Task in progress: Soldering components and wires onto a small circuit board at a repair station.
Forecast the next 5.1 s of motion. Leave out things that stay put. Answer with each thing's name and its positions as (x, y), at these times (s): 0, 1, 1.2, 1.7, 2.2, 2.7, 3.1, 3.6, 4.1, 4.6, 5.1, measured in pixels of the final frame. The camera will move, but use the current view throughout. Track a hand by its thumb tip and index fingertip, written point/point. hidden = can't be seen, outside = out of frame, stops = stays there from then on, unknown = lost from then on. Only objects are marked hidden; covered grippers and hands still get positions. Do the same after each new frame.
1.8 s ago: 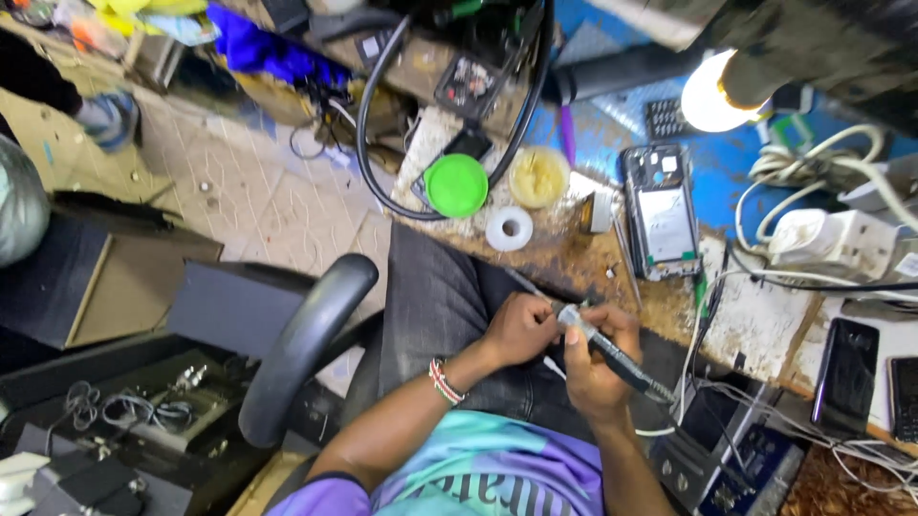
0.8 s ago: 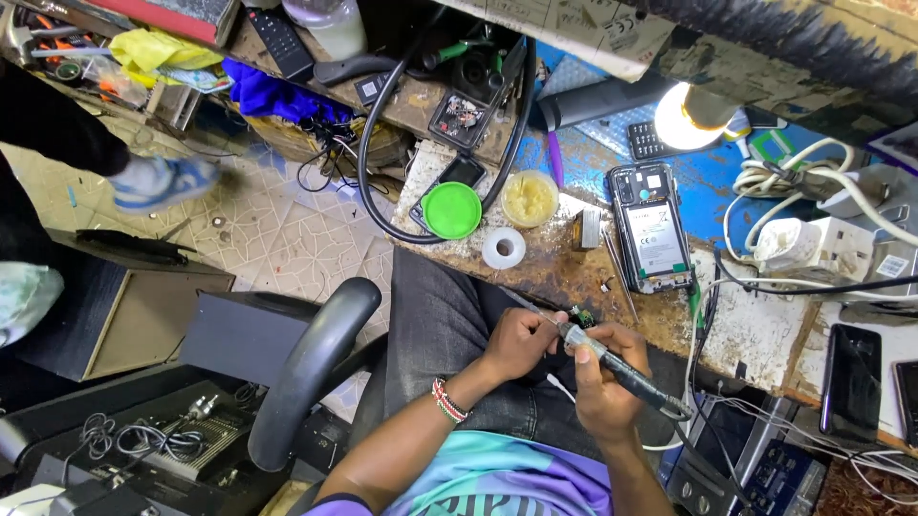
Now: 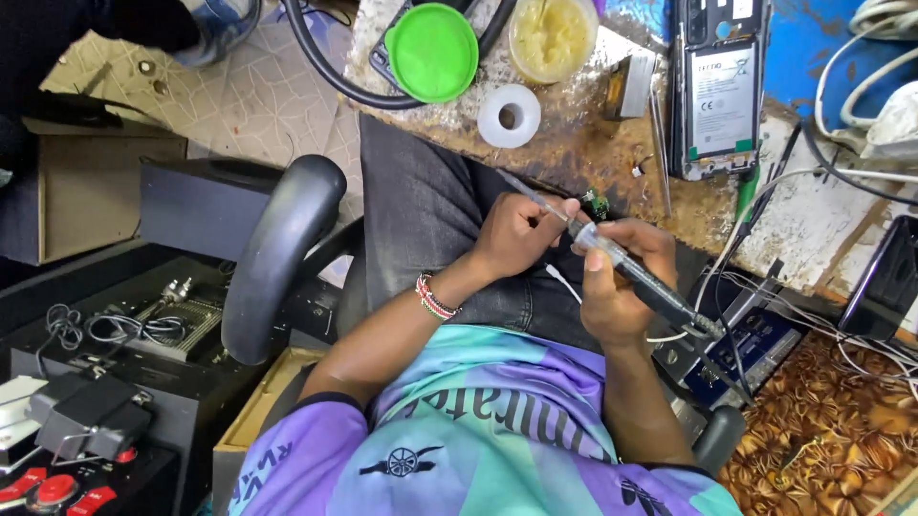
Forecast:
grey and black soldering iron: (605, 249) (653, 266) (718, 276) (710, 259) (689, 254) (683, 248) stops
small green circuit board: (594, 204) (594, 207) (585, 196) (581, 197) (574, 199) stops
left hand: (577, 200)/(557, 249) (570, 204)/(571, 237) (566, 201)/(580, 224) (564, 192)/(566, 218) stops
right hand: (593, 249)/(607, 230) (657, 270)/(663, 247) (734, 282)/(733, 272) (743, 269)/(740, 258) (734, 267)/(719, 254) (728, 259)/(713, 249) (728, 257)/(712, 252) (728, 256)/(713, 250) (728, 256)/(711, 248) (733, 263)/(714, 250) (727, 256)/(713, 252)

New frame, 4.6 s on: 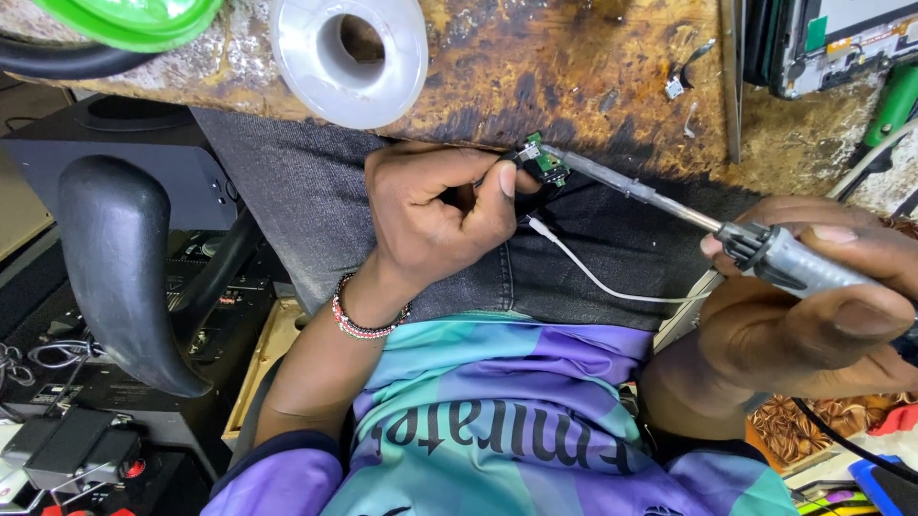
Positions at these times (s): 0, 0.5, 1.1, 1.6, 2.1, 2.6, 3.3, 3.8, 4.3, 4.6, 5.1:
right hand: (872, 311)/(821, 240) (865, 303)/(819, 243) (861, 311)/(821, 249) (862, 315)/(820, 254) (854, 317)/(824, 259) (865, 315)/(819, 248) (863, 318)/(822, 250) (856, 316)/(818, 252) (855, 313)/(819, 252) (854, 317)/(818, 260) (865, 313)/(823, 249)

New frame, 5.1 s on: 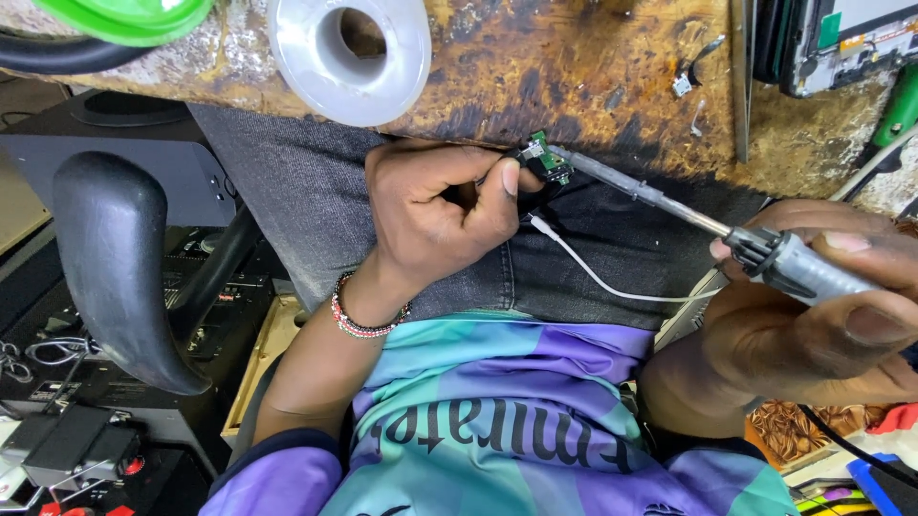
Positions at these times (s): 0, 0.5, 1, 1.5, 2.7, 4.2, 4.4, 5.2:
right hand: (878, 317)/(834, 250) (870, 321)/(831, 256) (876, 325)/(833, 253) (882, 321)/(830, 248) (876, 323)/(832, 250) (883, 327)/(836, 252) (884, 327)/(833, 255) (885, 336)/(835, 258)

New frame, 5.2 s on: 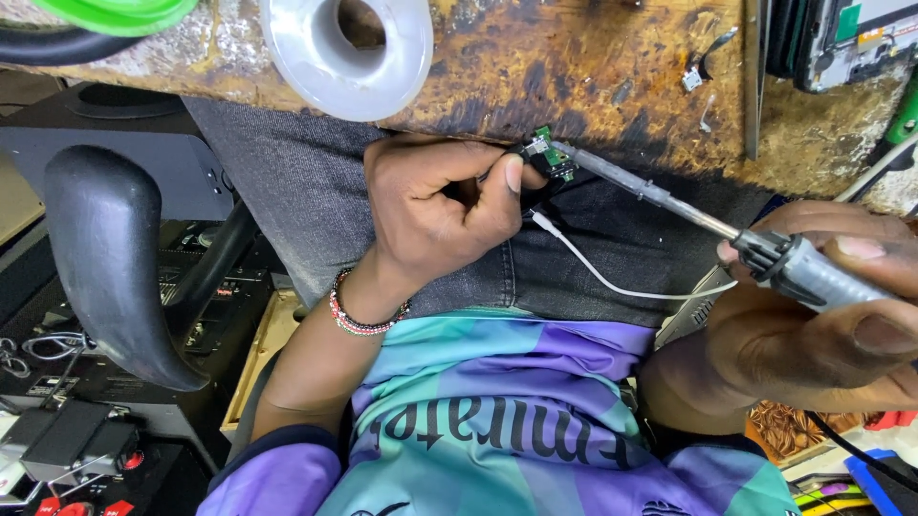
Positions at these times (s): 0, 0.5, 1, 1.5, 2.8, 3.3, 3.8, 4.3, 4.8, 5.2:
grey and black soldering iron: (776, 262) (774, 263) (773, 266) (772, 266) (772, 267) (775, 268) (774, 268) (793, 279) (761, 258) (746, 259)
right hand: (898, 341)/(846, 259) (892, 334)/(838, 256) (898, 339)/(836, 264) (899, 342)/(840, 266) (895, 344)/(842, 268) (892, 349)/(848, 274) (898, 349)/(843, 269) (893, 378)/(819, 280) (848, 335)/(776, 295) (843, 347)/(754, 289)

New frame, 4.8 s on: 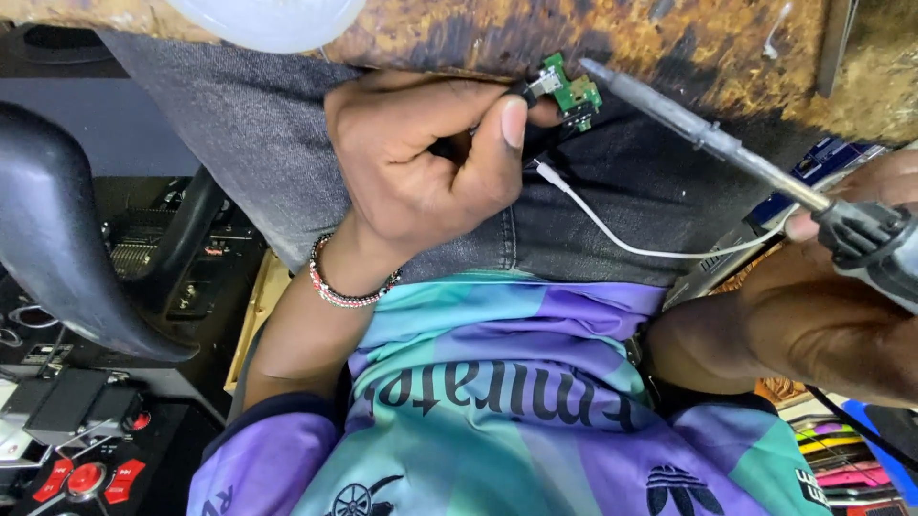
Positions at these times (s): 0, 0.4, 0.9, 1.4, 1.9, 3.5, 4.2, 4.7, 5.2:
grey and black soldering iron: (832, 215) (817, 217) (818, 216) (818, 225) (815, 224) outside outside hidden hidden
small green circuit board: (571, 92) (568, 90) (569, 88) (567, 91) (566, 90) (575, 65) (618, 103) (606, 32) (598, 38)
small black USB plug: (524, 93) (524, 92) (526, 90) (523, 91) (522, 89) (530, 129) hidden hidden hidden
left hand: (525, 105)/(550, 111) (523, 105)/(552, 113) (525, 102)/(550, 109) (527, 105)/(548, 110) (525, 101)/(551, 109) (498, 173)/(575, 164) (592, 131)/(555, 198) (584, 85)/(609, 98) (587, 106)/(620, 83)
right hand: outside/(839, 257) outside/(818, 252) outside/(821, 251) outside/(894, 231) outside/(898, 235) outside outside unknown

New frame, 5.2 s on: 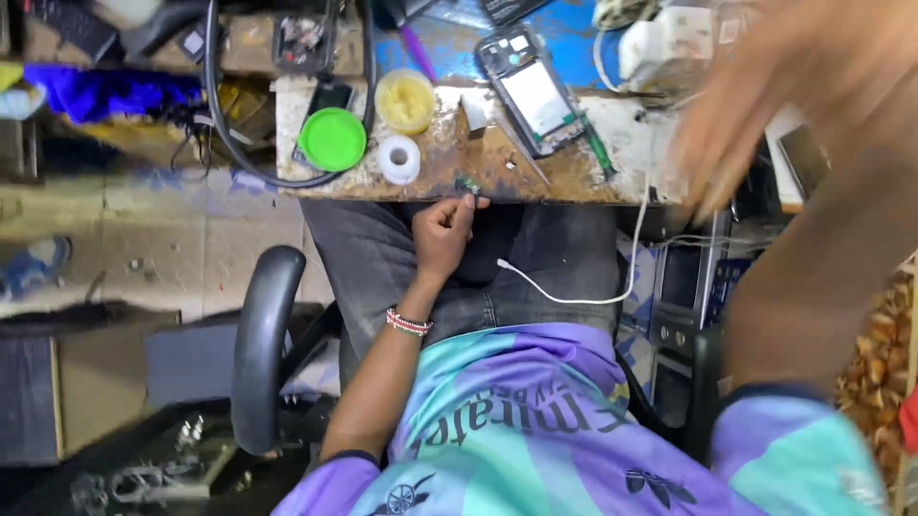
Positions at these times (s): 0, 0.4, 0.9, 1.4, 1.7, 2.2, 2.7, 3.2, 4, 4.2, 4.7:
small green circuit board: (468, 186) (473, 205) (496, 225) (486, 242) (485, 247) (491, 258) (493, 261) (474, 234) (494, 243) (499, 249) (501, 265)
small black USB plug: hidden hidden (508, 215) (497, 229) (496, 229) (498, 239) (499, 241) (493, 168) (468, 162) stops
left hand: (469, 197)/(484, 203) (486, 210)/(497, 214) (493, 238)/(456, 185) (496, 243)/(476, 222) (491, 251)/(476, 232) (494, 264)/(480, 241) (493, 268)/(476, 245) (477, 245)/(467, 218) (484, 247)/(503, 249) (481, 246)/(507, 257) (510, 295)/(498, 251)
right hand: (851, 69)/(817, 106) (496, 225)/(489, 228) (520, 231)/(517, 253) (513, 246)/(515, 267) (511, 254)/(516, 268) (511, 263)/(518, 275) (513, 269)/(519, 279) (502, 180)/(509, 184) (508, 226)/(509, 220) (506, 237)/(514, 229) (516, 262)/(525, 246)

